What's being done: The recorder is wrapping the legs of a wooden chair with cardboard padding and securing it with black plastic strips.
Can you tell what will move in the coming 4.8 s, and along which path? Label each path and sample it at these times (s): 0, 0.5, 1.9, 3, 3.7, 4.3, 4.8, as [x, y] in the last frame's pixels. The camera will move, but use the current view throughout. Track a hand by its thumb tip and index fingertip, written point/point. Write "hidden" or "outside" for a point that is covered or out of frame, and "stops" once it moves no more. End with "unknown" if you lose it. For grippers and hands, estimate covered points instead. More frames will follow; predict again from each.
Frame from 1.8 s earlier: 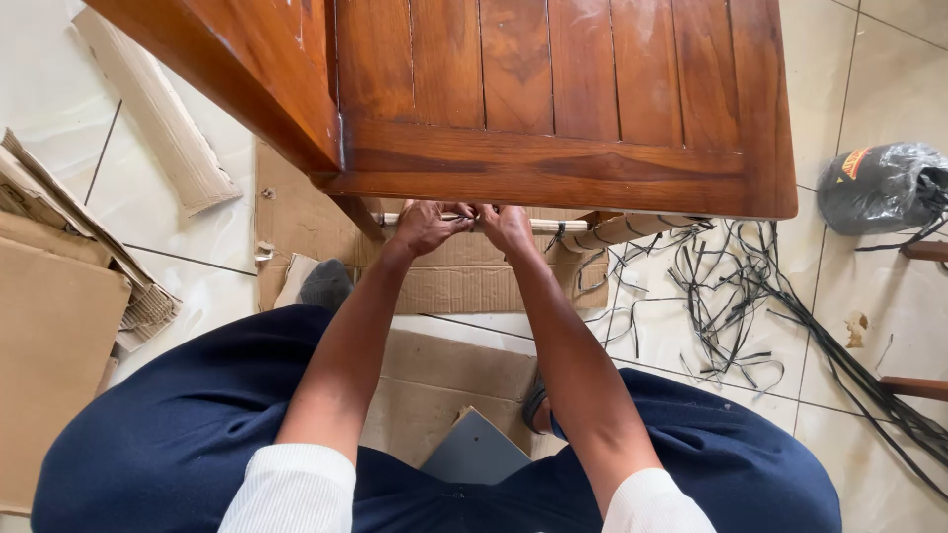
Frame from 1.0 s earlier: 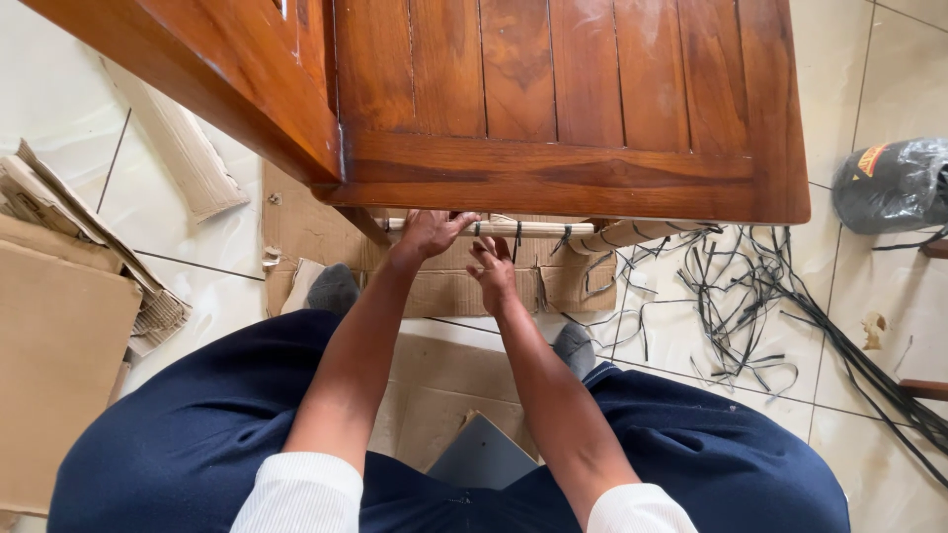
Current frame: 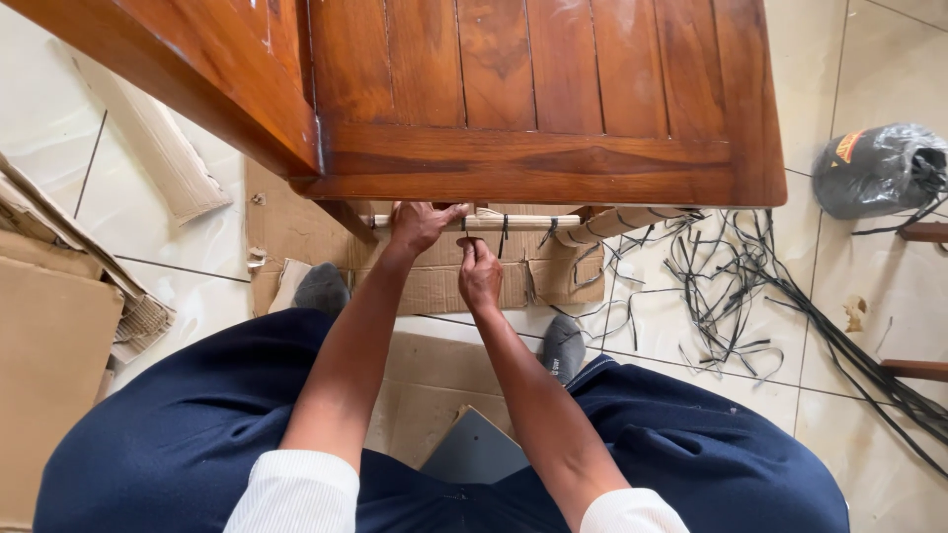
left hand: [467, 209]/[446, 200] [466, 215]/[454, 211] [458, 224]/[458, 201] [452, 218]/[452, 216] [453, 201]/[452, 207] [464, 226]/[460, 212] [465, 223]/[459, 213]
right hand: [468, 241]/[461, 240] [468, 249]/[472, 248] [462, 226]/[465, 226] [460, 220]/[462, 217] [464, 219]/[459, 226] [474, 218]/[470, 225] [476, 220]/[468, 224]

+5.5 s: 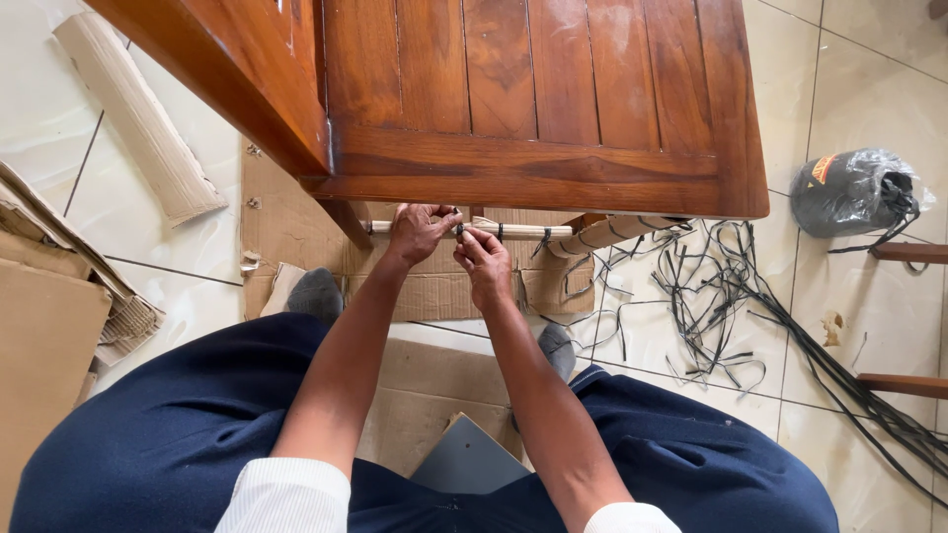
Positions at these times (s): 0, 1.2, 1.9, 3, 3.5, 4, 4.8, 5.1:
right hand: [468, 234]/[467, 230] [464, 248]/[461, 250] [458, 234]/[458, 228] [462, 231]/[465, 229] [462, 230]/[468, 228] [456, 230]/[460, 227] [457, 232]/[457, 229] [455, 233]/[452, 231]

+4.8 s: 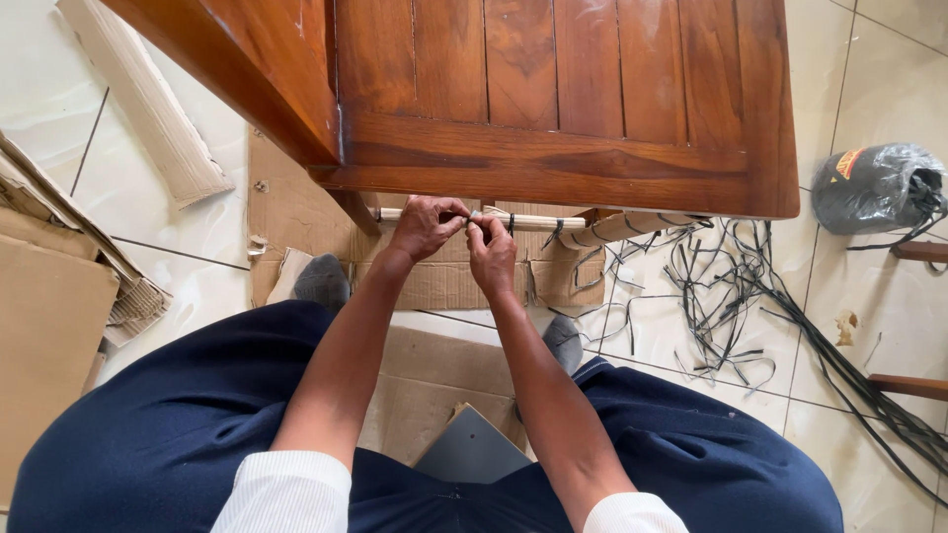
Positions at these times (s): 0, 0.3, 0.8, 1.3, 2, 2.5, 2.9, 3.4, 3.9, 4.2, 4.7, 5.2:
long black plastic strip: [530, 278] [530, 278] [530, 278] [530, 278] [530, 278] [530, 278] [530, 278] [546, 281] [531, 280] [519, 287] [454, 275] [438, 268]
left hand: [465, 218]/[465, 214] [463, 219]/[461, 216] [462, 220]/[464, 214] [466, 220]/[463, 221] [464, 218]/[462, 217] [456, 220]/[460, 207] [501, 250]/[496, 222] [534, 309]/[546, 298] [528, 283]/[522, 282] [520, 277]/[513, 277] [434, 198]/[433, 193] [429, 198]/[425, 198]
right hand: [471, 223]/[471, 220] [470, 224]/[466, 221] [470, 226]/[469, 219] [471, 225]/[469, 221] [469, 247]/[468, 247] [491, 283]/[487, 283] [554, 291]/[554, 281] [572, 293]/[572, 287] [537, 295]/[536, 290] [524, 291]/[531, 289] [460, 279]/[461, 289] [442, 232]/[436, 229]

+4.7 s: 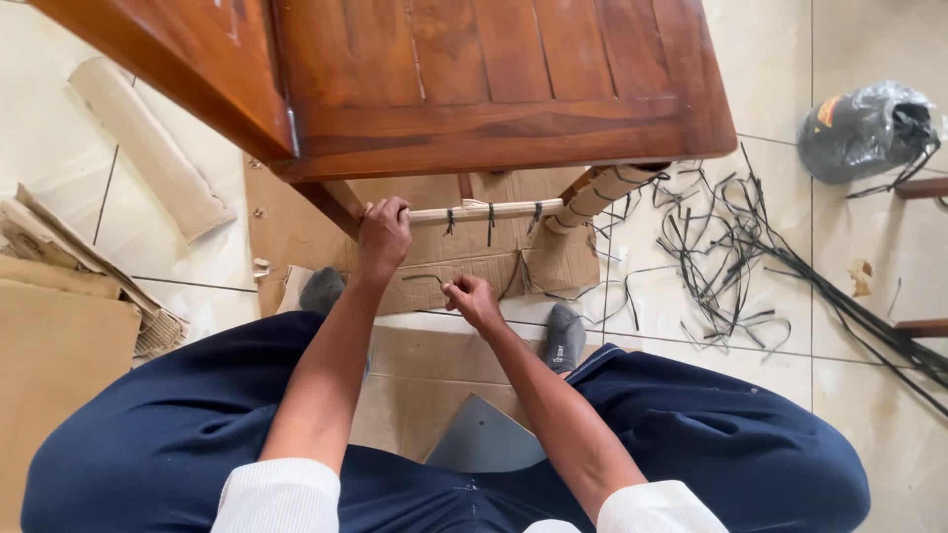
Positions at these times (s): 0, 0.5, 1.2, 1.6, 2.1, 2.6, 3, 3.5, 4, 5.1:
long black plastic strip: [440, 281] [426, 277] [415, 286] [408, 242] [409, 205] [412, 211] [413, 236] [418, 235] [409, 248] [409, 238]
left hand: [405, 209]/[403, 205] [401, 210]/[398, 211] [409, 222]/[406, 209] [402, 203]/[396, 202] [402, 208]/[399, 206] [407, 206]/[402, 210] [404, 203]/[397, 207] [407, 200]/[402, 202] [395, 194]/[396, 200] [405, 233]/[400, 228]
right hand: [444, 284]/[448, 293] [423, 242]/[417, 239] [413, 240]/[408, 240] [397, 239]/[400, 239] [408, 186]/[405, 203] [432, 169]/[416, 195] [414, 247]/[410, 244] [415, 239]/[407, 225] [407, 262]/[408, 266] [408, 231]/[404, 231]

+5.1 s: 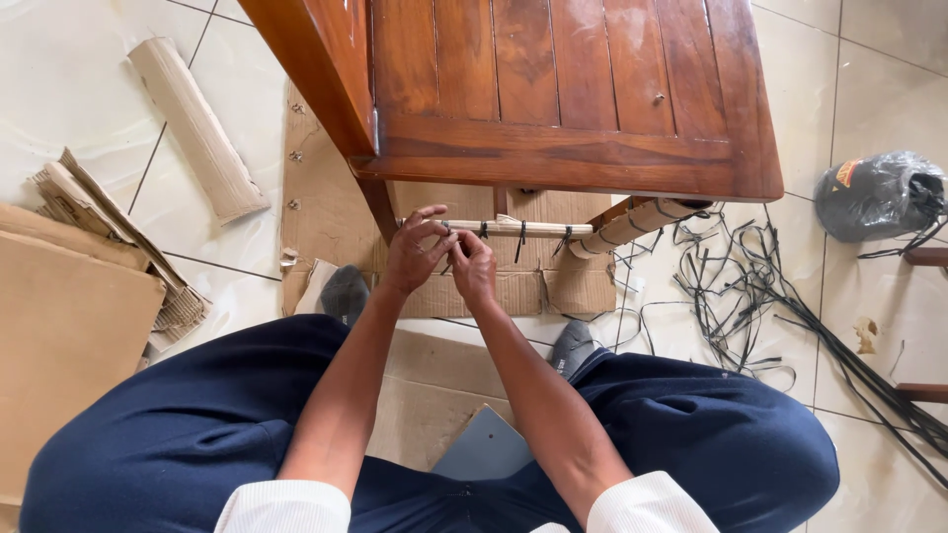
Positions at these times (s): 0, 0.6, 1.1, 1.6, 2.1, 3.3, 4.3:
long black plastic strip: [449, 244] [445, 238] [449, 228] [433, 228] [447, 230] stops
left hand: [452, 237]/[448, 232] [441, 230]/[442, 225] [435, 235]/[445, 226] [438, 234]/[444, 225] [440, 229]/[441, 224] [438, 219]/[432, 224] [425, 210]/[421, 218]

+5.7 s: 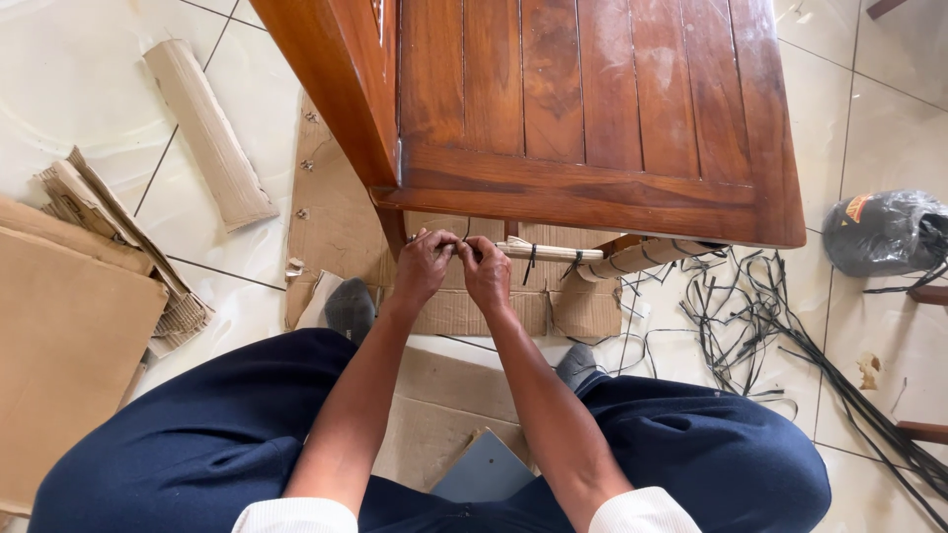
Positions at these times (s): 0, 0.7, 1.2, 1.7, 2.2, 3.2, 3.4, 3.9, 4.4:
long black plastic strip: [461, 243] [457, 243] [455, 245] [453, 245] [456, 244] [451, 247] [452, 253] [448, 261] [454, 279]
left hand: [452, 243]/[454, 238] [451, 244]/[450, 239] [452, 245]/[449, 242] [452, 244]/[449, 241] [450, 242]/[449, 238] [447, 233]/[441, 236] [443, 231]/[437, 235] [440, 231]/[435, 234] [447, 239]/[443, 235]
right hand: [460, 241]/[463, 243] [461, 243]/[463, 239] [460, 246]/[463, 242] [457, 248]/[458, 244] [463, 244]/[458, 245] [459, 252]/[457, 259] [459, 266]/[457, 274] [452, 283]/[450, 289] [462, 313]/[463, 318]

